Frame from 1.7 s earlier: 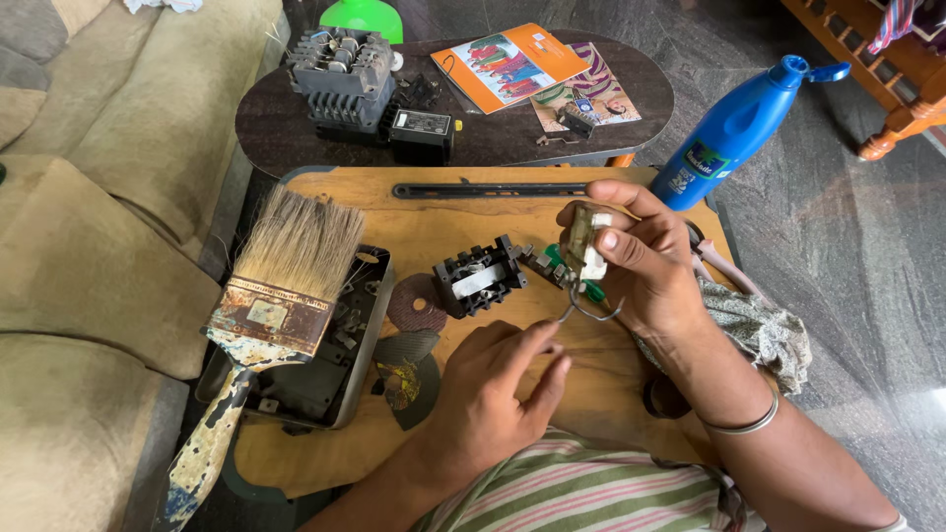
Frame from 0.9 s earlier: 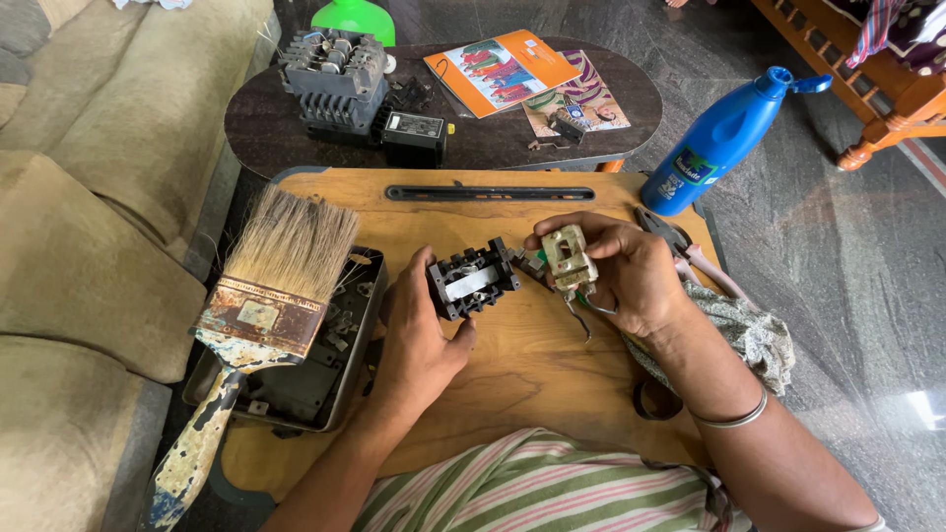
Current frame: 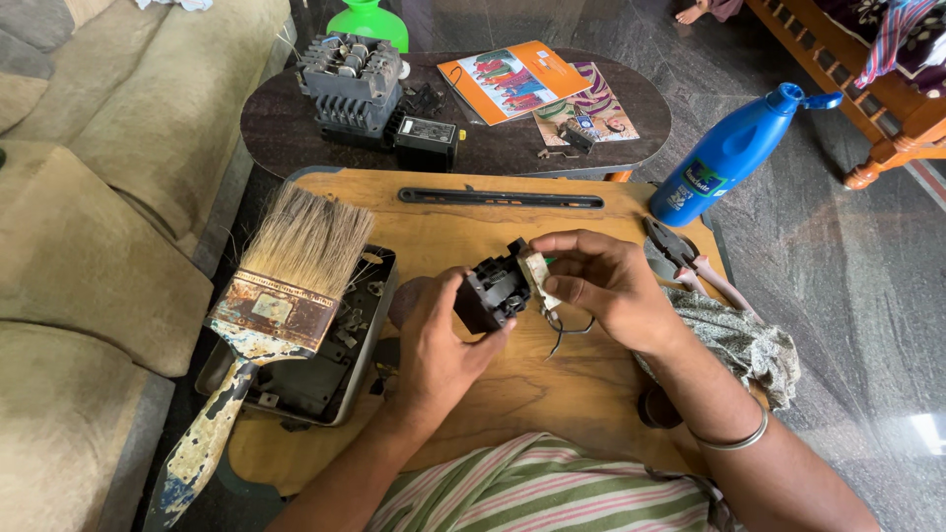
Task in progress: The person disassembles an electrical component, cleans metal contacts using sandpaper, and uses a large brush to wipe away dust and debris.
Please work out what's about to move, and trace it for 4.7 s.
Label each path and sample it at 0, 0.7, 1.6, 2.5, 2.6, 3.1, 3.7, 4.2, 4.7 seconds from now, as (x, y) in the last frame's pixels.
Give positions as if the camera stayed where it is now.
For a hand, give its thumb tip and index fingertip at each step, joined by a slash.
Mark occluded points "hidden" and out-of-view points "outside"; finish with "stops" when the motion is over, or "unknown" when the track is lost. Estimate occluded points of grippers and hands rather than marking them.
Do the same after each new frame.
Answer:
black contactor housing: (492, 290) (496, 292) (495, 290) (499, 287) (499, 287) (508, 284) stops
off-white coil with wires: (540, 281) (549, 277) (539, 286) (540, 288) (541, 288) (539, 286) (528, 285) (528, 288) (525, 293)
left hand: (509, 322)/(472, 273) (523, 334)/(475, 276) (534, 334)/(487, 287) (534, 346)/(506, 305) (535, 344)/(508, 305) (532, 346)/(507, 296) (535, 350)/(506, 301) (536, 352)/(494, 303) (529, 350)/(497, 315)
right hand: (553, 288)/(537, 249) (564, 289)/(553, 237) (562, 288)/(567, 260) (559, 302)/(575, 281) (559, 302)/(575, 283) (551, 307)/(581, 290) (540, 315)/(570, 297) (543, 315)/(590, 306) (540, 322)/(587, 326)

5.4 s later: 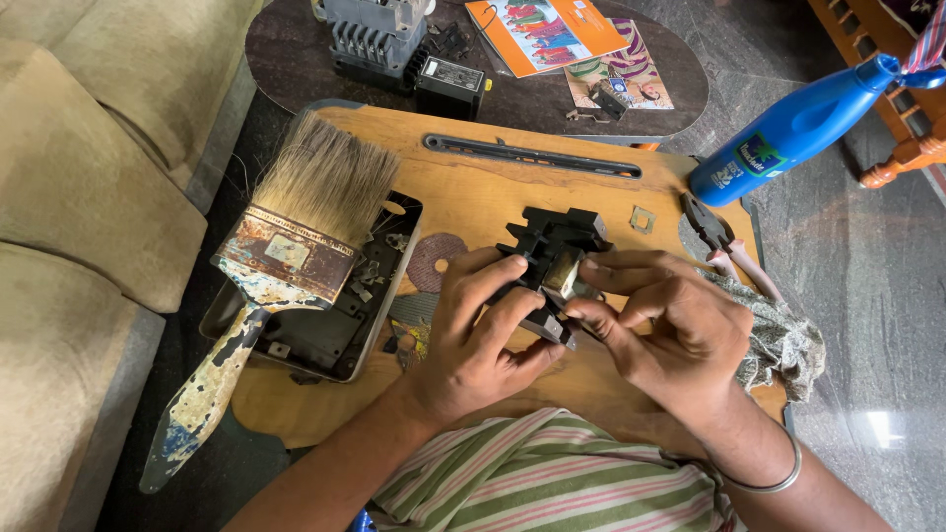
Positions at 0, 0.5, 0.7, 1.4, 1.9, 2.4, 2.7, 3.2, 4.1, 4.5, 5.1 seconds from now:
black contactor housing: (553, 266) (548, 269) (554, 266) (552, 276) (549, 280) (538, 270) (541, 276) (556, 285) (564, 287) (564, 289) (576, 291)
off-white coil with wires: (568, 276) (569, 282) (570, 279) (570, 297) (564, 308) (551, 300) (549, 306) (557, 317) (582, 307) (581, 310) (589, 320)
left hand: (564, 343)/(538, 298) (569, 326)/(518, 264) (568, 340)/(522, 277) (572, 352)/(529, 312) (576, 370)/(522, 326) (544, 316)/(498, 293) (524, 308)/(480, 308) (526, 318)/(489, 305) (563, 324)/(544, 240) (562, 325)/(539, 247) (563, 342)/(543, 249)
right hand: (576, 306)/(631, 325) (614, 309)/(638, 310) (596, 318)/(627, 306) (587, 336)/(644, 307) (573, 350)/(627, 323) (555, 347)/(595, 325) (565, 361)/(637, 225) (554, 370)/(584, 237) (592, 351)/(576, 232) (588, 355)/(572, 230) (594, 344)/(586, 220)

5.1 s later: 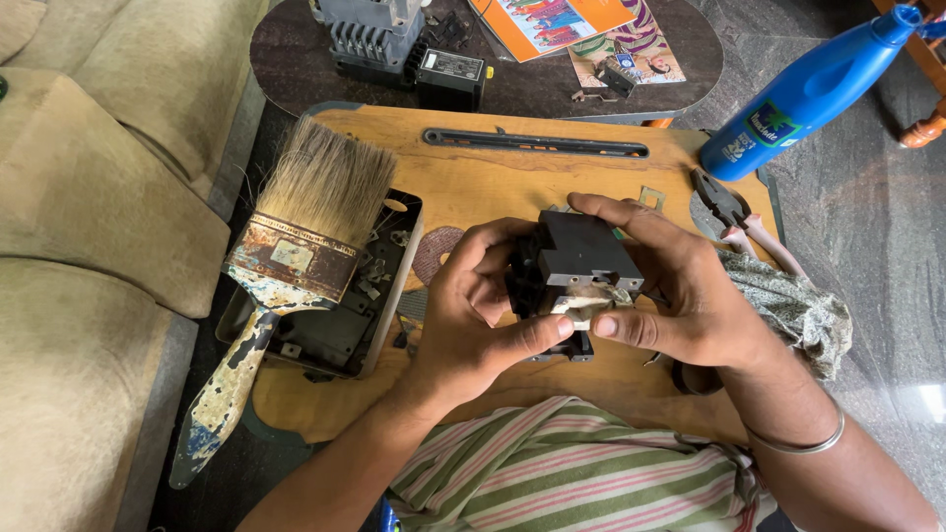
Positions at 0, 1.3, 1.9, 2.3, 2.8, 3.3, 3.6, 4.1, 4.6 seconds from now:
black contactor housing: (572, 276) (575, 276) (574, 274) (558, 269) (515, 261) (498, 242) (490, 243) stops
off-white coil with wires: (587, 304) (587, 303) (582, 299) (567, 288) (532, 266) (508, 235) (501, 236) stops
small square metal plate: (650, 198) (650, 198) (650, 198) (650, 198) (650, 198) (646, 198) (649, 182) (603, 232) (608, 198)
left hand: (559, 328)/(538, 235) (573, 319)/(549, 233) (575, 314)/(548, 231) (565, 298)/(542, 237) (521, 273)/(504, 237) (491, 246)/(489, 226) (487, 245)/(483, 221) (482, 240)/(472, 221) (484, 242)/(474, 217)
right hand: (592, 328)/(580, 203) (593, 312)/(589, 211) (588, 311)/(590, 211) (577, 300)/(567, 208) (668, 193)/(660, 154) (645, 210)/(645, 174) (655, 176)/(653, 174) (616, 228)/(603, 230) (629, 200)/(622, 192)

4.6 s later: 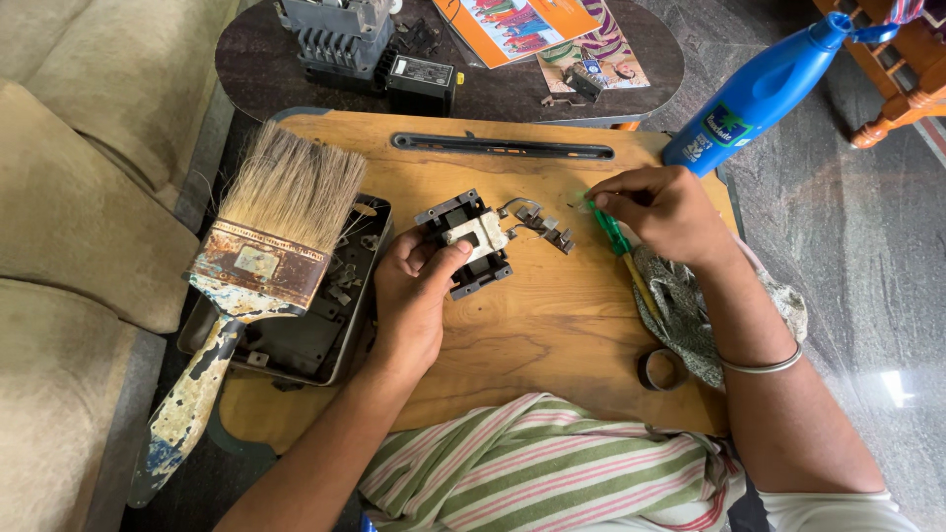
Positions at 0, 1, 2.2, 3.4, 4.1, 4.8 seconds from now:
off-white coil with wires: (476, 236) (480, 240) (492, 246) (499, 253) (493, 241) (487, 236)
small square metal plate: (581, 201) (579, 190) (529, 235) (474, 252) (473, 238) (542, 206)
left hand: (460, 247)/(450, 222) (465, 249)/(454, 222) (480, 254)/(465, 225) (489, 262)/(478, 229) (484, 253)/(472, 236) (473, 239)/(451, 209)
right hand: (601, 203)/(594, 195) (597, 196)/(597, 186) (551, 245)/(548, 239) (509, 246)/(479, 232) (497, 254)/(476, 218) (565, 206)/(554, 180)

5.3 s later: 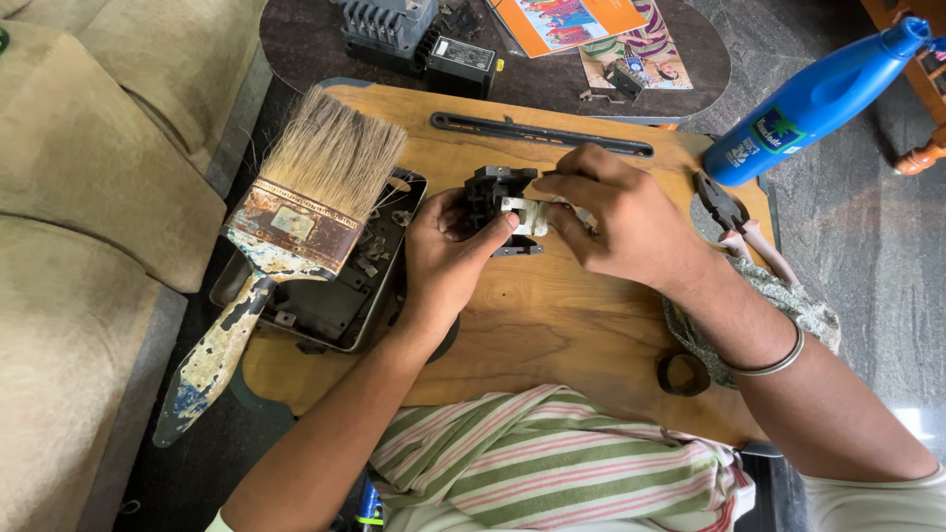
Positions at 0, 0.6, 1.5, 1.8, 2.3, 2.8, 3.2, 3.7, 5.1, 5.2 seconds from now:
off-white coil with wires: (526, 216) (526, 212) (574, 181) (628, 158) (607, 173) (590, 179) (586, 196) stops
small square metal plate: (538, 207) hidden hidden hidden hidden hidden hidden (621, 322) (438, 214) (435, 218)
left hand: (508, 219)/(486, 195) (510, 222)/(489, 197) (501, 213)/(475, 192) (498, 206)/(476, 186) (518, 219)/(496, 211) (525, 232)/(488, 208) (535, 241)/(462, 170) (634, 344)/(628, 320) (439, 230)/(426, 222) (435, 226)/(425, 223)
right hand: (558, 220)/(543, 190) (523, 248)/(521, 205) (591, 183)/(585, 167) (647, 140)/(640, 154) (614, 160)/(619, 172) (592, 175)/(605, 177) (620, 148)/(609, 150) (643, 337)/(650, 312) (520, 301)/(492, 270) (491, 257)/(486, 183)

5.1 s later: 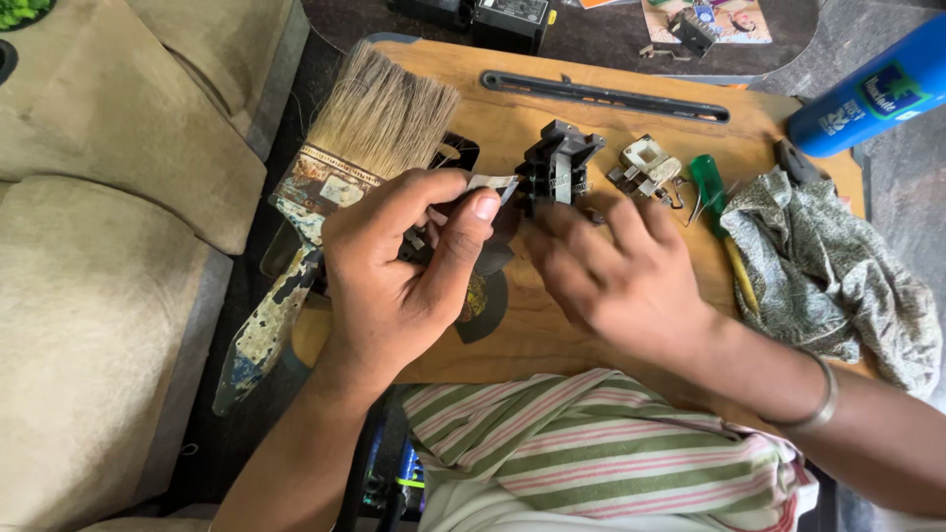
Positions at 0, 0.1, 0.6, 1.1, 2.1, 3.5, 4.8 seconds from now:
black contactor housing: (559, 170) (559, 170) (549, 179) (537, 133) (531, 131) stops
small square metal plate: (492, 186) (489, 190) (492, 195) (509, 201) (494, 196) (581, 268) (660, 264)
reddish sandpaper disc: (501, 223) (501, 223) (496, 215) (490, 206) (484, 220) (579, 281) (578, 255)
left hand: (492, 203)/(478, 195) (489, 200)/(477, 196) (491, 207)/(480, 201) (508, 214)/(501, 204) (493, 206)/(489, 201) (571, 275)/(584, 279) (602, 260)/(584, 260)
right hand: (568, 280)/(540, 247) (537, 233)/(537, 153) (571, 242)/(562, 113) (539, 193)/(563, 82) (523, 196)/(564, 65) (621, 291)/(620, 260) (668, 262)/(659, 250)

